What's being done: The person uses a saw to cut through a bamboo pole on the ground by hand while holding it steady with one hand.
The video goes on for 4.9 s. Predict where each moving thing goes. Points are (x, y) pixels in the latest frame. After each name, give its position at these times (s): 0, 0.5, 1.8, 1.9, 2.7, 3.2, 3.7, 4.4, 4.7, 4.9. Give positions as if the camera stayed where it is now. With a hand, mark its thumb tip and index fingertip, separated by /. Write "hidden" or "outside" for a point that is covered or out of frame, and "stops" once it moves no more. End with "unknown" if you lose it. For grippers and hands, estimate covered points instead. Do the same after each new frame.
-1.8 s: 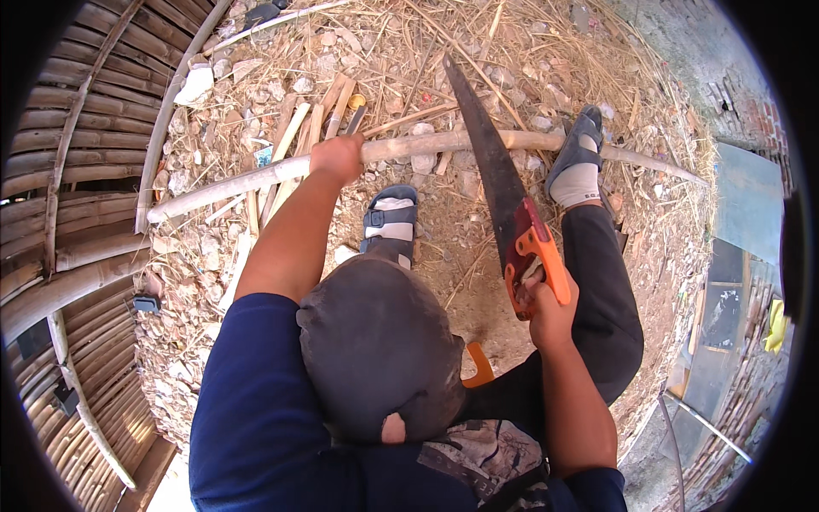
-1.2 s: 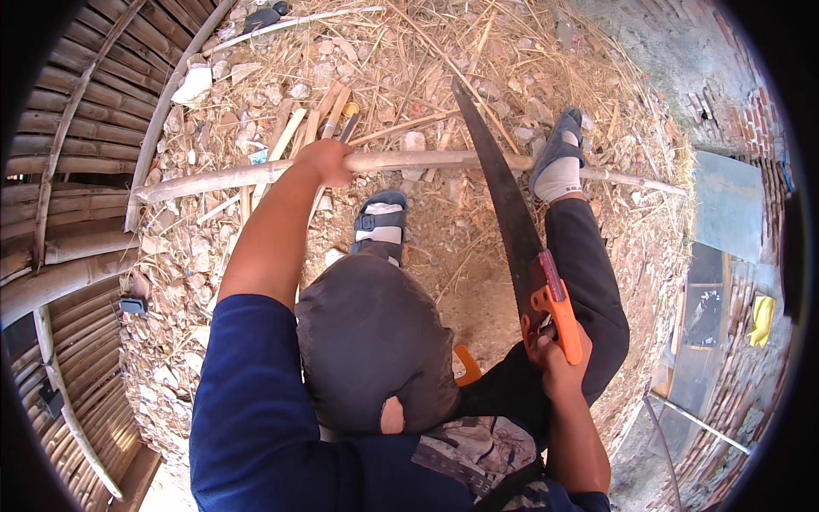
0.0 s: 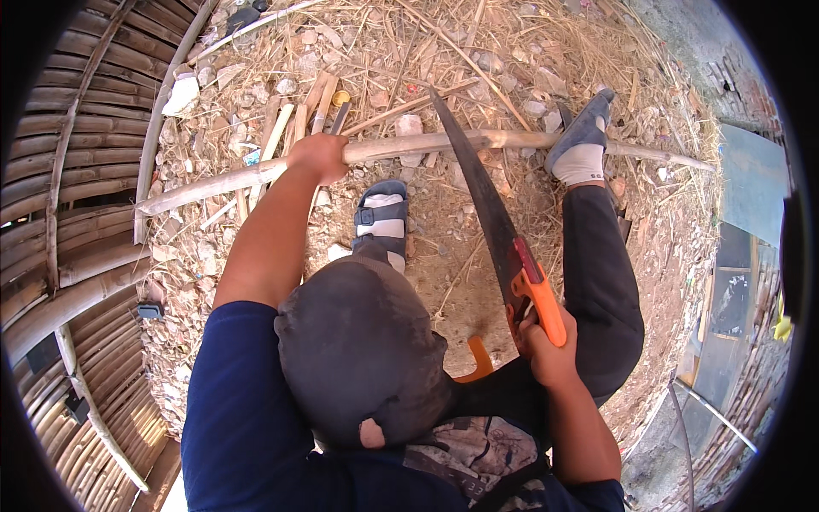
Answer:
hand saw with orange handle: (495, 221) (499, 233) (493, 235) (486, 220) (495, 223) (499, 236) (492, 235) (475, 182) (529, 198) (518, 212)
right hand: (524, 326)/(526, 324) (527, 345)/(528, 345) (514, 347)/(513, 340) (508, 327)/(507, 324) (528, 335)/(525, 333) (520, 340)/(517, 335) (507, 343)/(504, 328) (506, 274)/(506, 276) (554, 308)/(557, 311) (541, 326)/(544, 327)

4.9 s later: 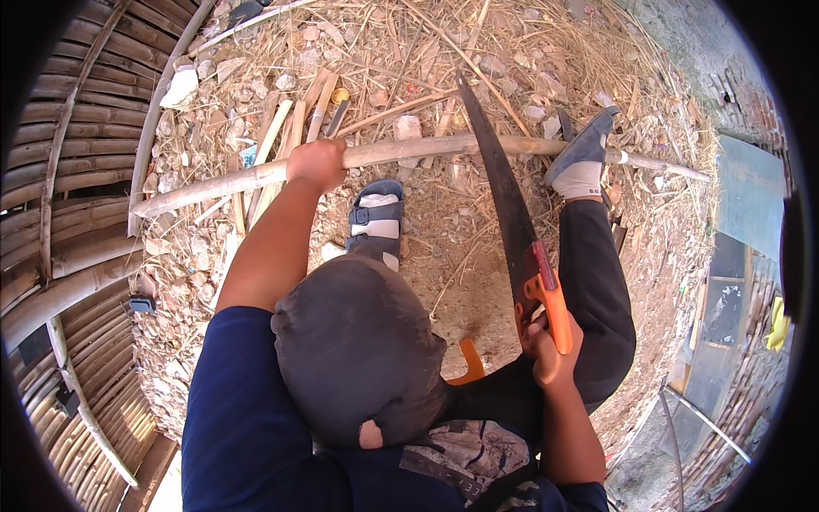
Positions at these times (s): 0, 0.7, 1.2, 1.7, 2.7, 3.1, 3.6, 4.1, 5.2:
hand saw with orange handle: (513, 215) (494, 226) (500, 237) (488, 222) (502, 250) (493, 229) (506, 246) (490, 223) (491, 243)
right hand: (534, 330)/(537, 330) (522, 336)/(526, 336) (531, 351)/(532, 348) (518, 338)/(519, 335) (528, 371)/(525, 367) (521, 350)/(524, 351) (546, 371)/(546, 371) (519, 335)/(521, 338) (506, 362)/(505, 358)

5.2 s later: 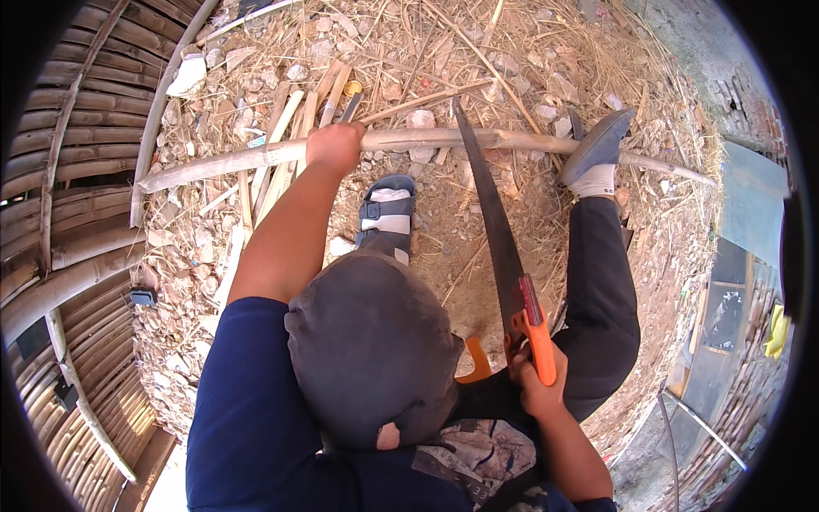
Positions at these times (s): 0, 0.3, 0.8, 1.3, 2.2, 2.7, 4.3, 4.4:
hand saw with orange handle: (502, 241) (489, 240) (505, 233) (508, 226) (509, 230) (499, 217) (483, 178) (484, 177)
right hand: (516, 359)/(515, 355) (496, 357)/(497, 354) (534, 345)/(537, 352) (534, 330)/(535, 336) (532, 332)/(535, 337) (518, 314)/(519, 318) (502, 264)/(506, 266) (504, 264)/(507, 265)

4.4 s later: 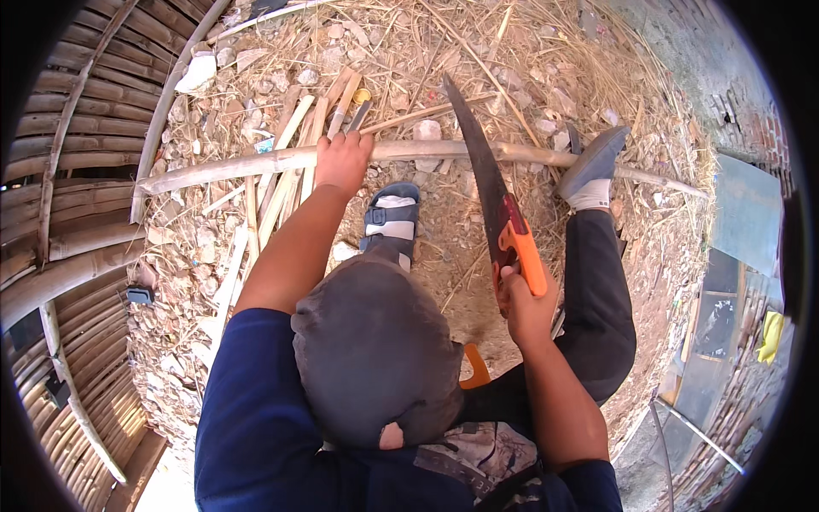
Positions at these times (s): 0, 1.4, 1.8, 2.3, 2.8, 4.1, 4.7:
hand saw with orange handle: (491, 187) (543, 232) (522, 231) (524, 226) (518, 230) (513, 234) (512, 242)
long bamboo pole: (426, 150) (442, 149) stops
right hand: (508, 270)/(511, 272) (562, 363)/(564, 351) (546, 341)/(549, 342) (546, 337)/(550, 339) (541, 339)/(545, 343) (534, 341)/(537, 344) (534, 353)/(538, 356)

